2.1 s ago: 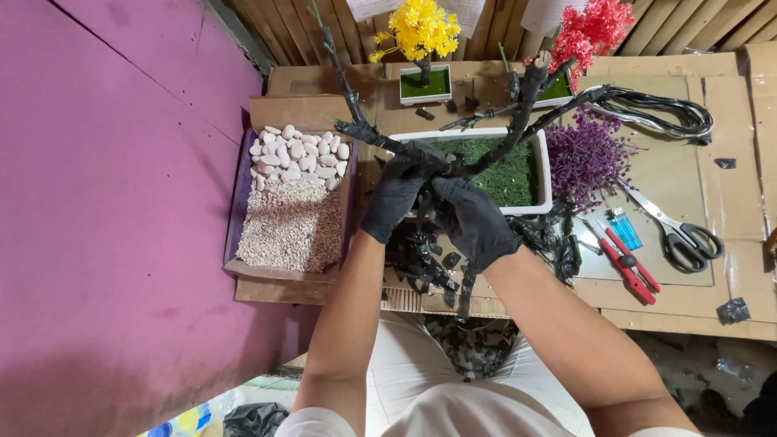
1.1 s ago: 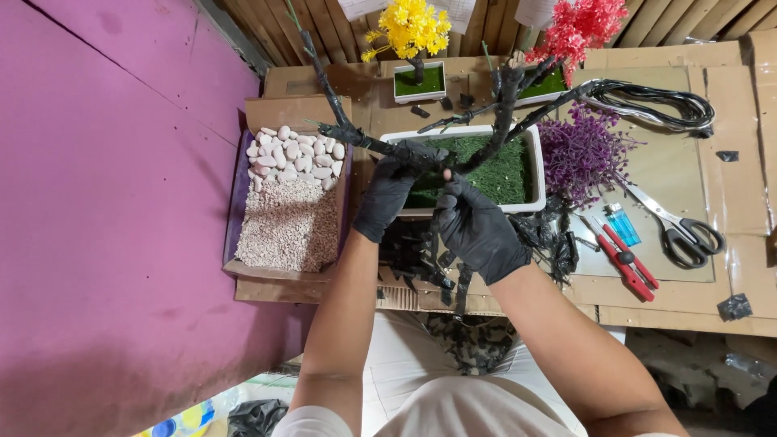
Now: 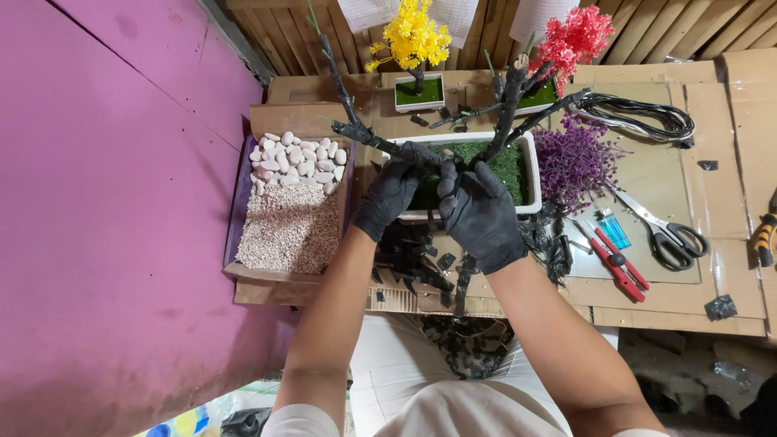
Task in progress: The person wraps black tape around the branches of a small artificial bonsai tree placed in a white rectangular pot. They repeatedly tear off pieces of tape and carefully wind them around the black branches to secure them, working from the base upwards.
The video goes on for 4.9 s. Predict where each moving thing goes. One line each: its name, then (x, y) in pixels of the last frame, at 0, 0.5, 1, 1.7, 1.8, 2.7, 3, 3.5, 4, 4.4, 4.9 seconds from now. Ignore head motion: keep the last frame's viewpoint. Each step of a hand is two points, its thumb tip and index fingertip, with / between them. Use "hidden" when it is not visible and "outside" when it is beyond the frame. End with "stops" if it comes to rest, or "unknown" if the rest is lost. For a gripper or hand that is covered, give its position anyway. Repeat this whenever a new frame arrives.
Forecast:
black tape strip: (444, 165) (498, 206) (476, 185) (437, 174) (437, 173) (480, 188) (480, 193) (473, 196) (439, 178) (432, 190) (441, 199)
left hand: (420, 152)/(419, 135) (423, 162)/(421, 149) (428, 164)/(423, 159) (433, 165)/(425, 158) (434, 165)/(426, 158) (430, 153)/(424, 168) (432, 155)/(426, 179) (443, 173)/(439, 170) (450, 184)/(438, 180) (431, 210)/(422, 202) (448, 214)/(441, 214)
right hand: (477, 168)/(449, 155) (531, 219)/(562, 194) (437, 205)/(461, 161) (435, 196)/(441, 166) (438, 196)/(440, 167) (445, 178)/(441, 175) (436, 175)/(432, 175) (429, 184)/(428, 192) (439, 188)/(438, 179) (426, 193)/(427, 202) (427, 249)/(426, 266)

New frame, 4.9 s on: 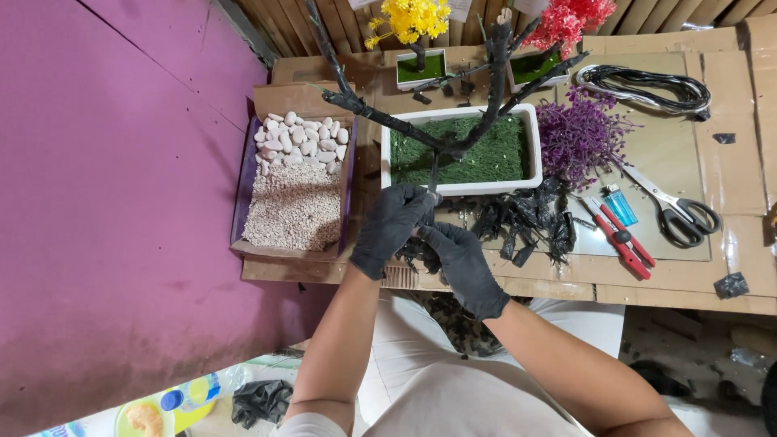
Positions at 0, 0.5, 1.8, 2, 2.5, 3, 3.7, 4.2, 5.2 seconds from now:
black tape strip: (433, 180) (426, 184) (440, 127) (441, 123) (427, 136) (426, 161) (411, 172) (427, 145) (427, 117)
left hand: (441, 195)/(435, 195) (419, 211)/(418, 217) (414, 127)/(425, 117) (417, 119)/(429, 113) (434, 135)/(430, 127) (416, 165)/(412, 158) (402, 183)/(398, 174) (398, 135)/(406, 124) (425, 134)/(412, 104)
right hand: (419, 230)/(418, 246) (425, 199)/(413, 198) (455, 140)/(466, 141) (461, 135)/(470, 130) (468, 146)/(448, 135) (453, 206)/(446, 184) (409, 174)/(407, 177) (447, 136)/(444, 139) (456, 135)/(440, 115)

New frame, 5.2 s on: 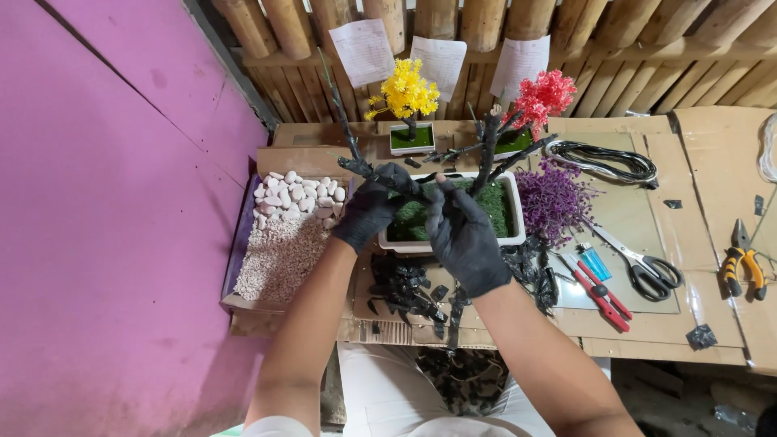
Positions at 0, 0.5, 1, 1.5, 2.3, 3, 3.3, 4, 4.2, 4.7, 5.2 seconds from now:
black tape strip: (425, 180) (413, 209) (413, 224) (424, 216) (441, 212) (431, 214) (426, 199) (410, 173) (409, 193) (406, 209) (403, 214)
left hand: (421, 194)/(410, 168) (410, 218)/(405, 213) (413, 236)/(405, 240) (400, 199)/(416, 190) (438, 178)/(448, 181) (417, 183)/(427, 172) (410, 187)/(419, 170) (403, 170)/(410, 163) (398, 177)/(400, 172) (401, 210)/(398, 213) (396, 226)/(393, 228)
right hand: (453, 195)/(438, 178) (420, 244)/(417, 220) (418, 220)/(413, 217) (427, 224)/(418, 222) (439, 221)/(431, 235) (431, 213)/(428, 231) (427, 179)/(419, 191) (428, 158)/(418, 154) (446, 202)/(434, 190) (423, 257)/(425, 233) (402, 229)/(399, 223)

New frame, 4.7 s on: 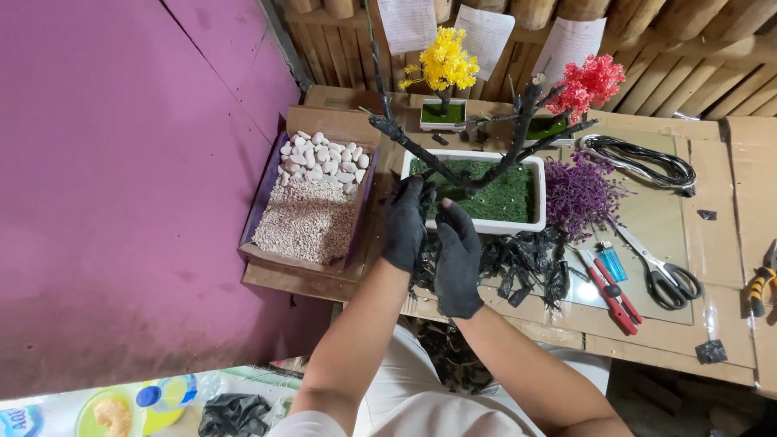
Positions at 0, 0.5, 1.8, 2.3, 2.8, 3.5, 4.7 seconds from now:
black tape strip: (427, 177) (424, 179) (443, 138) (443, 147) (423, 169) (421, 171) (441, 162)
left hand: (422, 177)/(419, 181) (416, 190)/(412, 192) (427, 137)/(448, 131) (433, 141)/(448, 126) (417, 157)/(414, 155) (417, 176)/(414, 173) (433, 169)/(429, 156)
right hand: (438, 224)/(444, 201) (421, 194)/(418, 188) (456, 135)/(458, 134) (454, 128)/(448, 132) (427, 242)/(418, 230) (421, 179)/(430, 161) (442, 168)/(449, 159)

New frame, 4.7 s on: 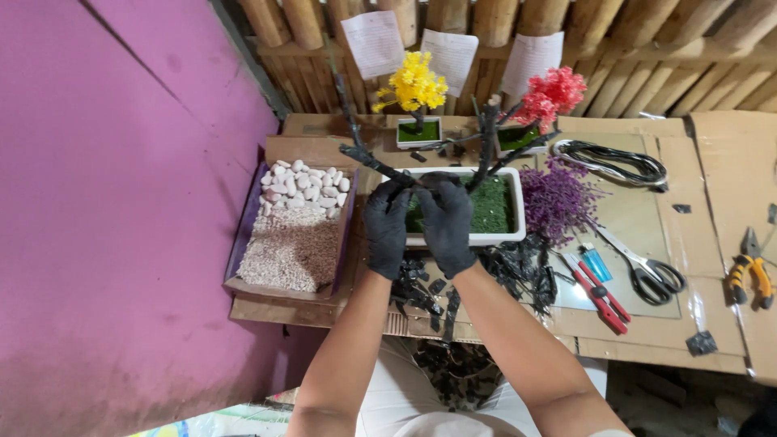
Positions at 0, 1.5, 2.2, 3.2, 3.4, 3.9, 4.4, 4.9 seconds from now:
blue lighter: (595, 262) (593, 242) (440, 199) (432, 204) (427, 202) (429, 195) (433, 200) (414, 208)
left hand: (408, 191)/(403, 179) (415, 179)/(406, 170) (414, 183)/(405, 176) (415, 180)/(386, 164) stops
right hand: (417, 189)/(422, 180) (597, 254)/(610, 244) (424, 196)/(438, 193) (420, 212)/(436, 200) (417, 208)/(432, 199) (417, 197)/(433, 189) (412, 198)/(426, 191) (416, 173)/(411, 187)

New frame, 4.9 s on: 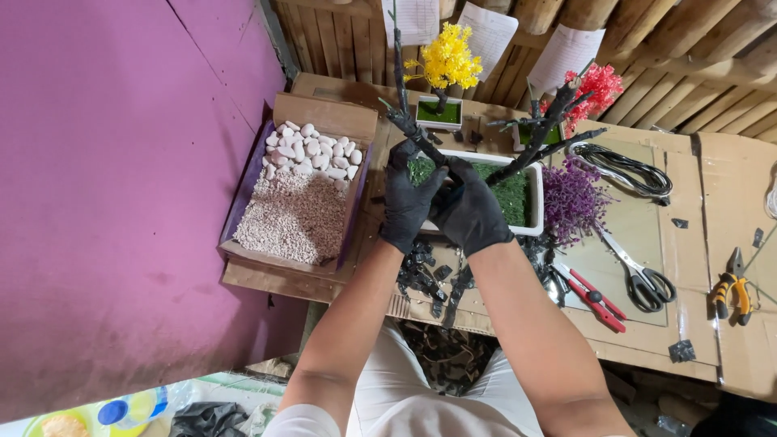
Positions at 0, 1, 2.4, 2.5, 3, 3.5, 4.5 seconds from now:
blue lighter: (447, 192) (467, 186) (507, 272) (518, 294) (609, 301) (583, 258) (588, 267)
left hand: (452, 166)/(424, 142) (395, 186)/(396, 172) (458, 163)/(455, 153) (454, 164)/(457, 152) (430, 241)/(425, 221) (360, 349)/(362, 342) (355, 327)/(337, 325)
right hand: (453, 155)/(446, 170) (455, 178)/(471, 175) (498, 270)/(510, 257) (509, 296)/(521, 278) (609, 307)/(628, 297) (589, 273)/(601, 259) (586, 308)/(603, 295)

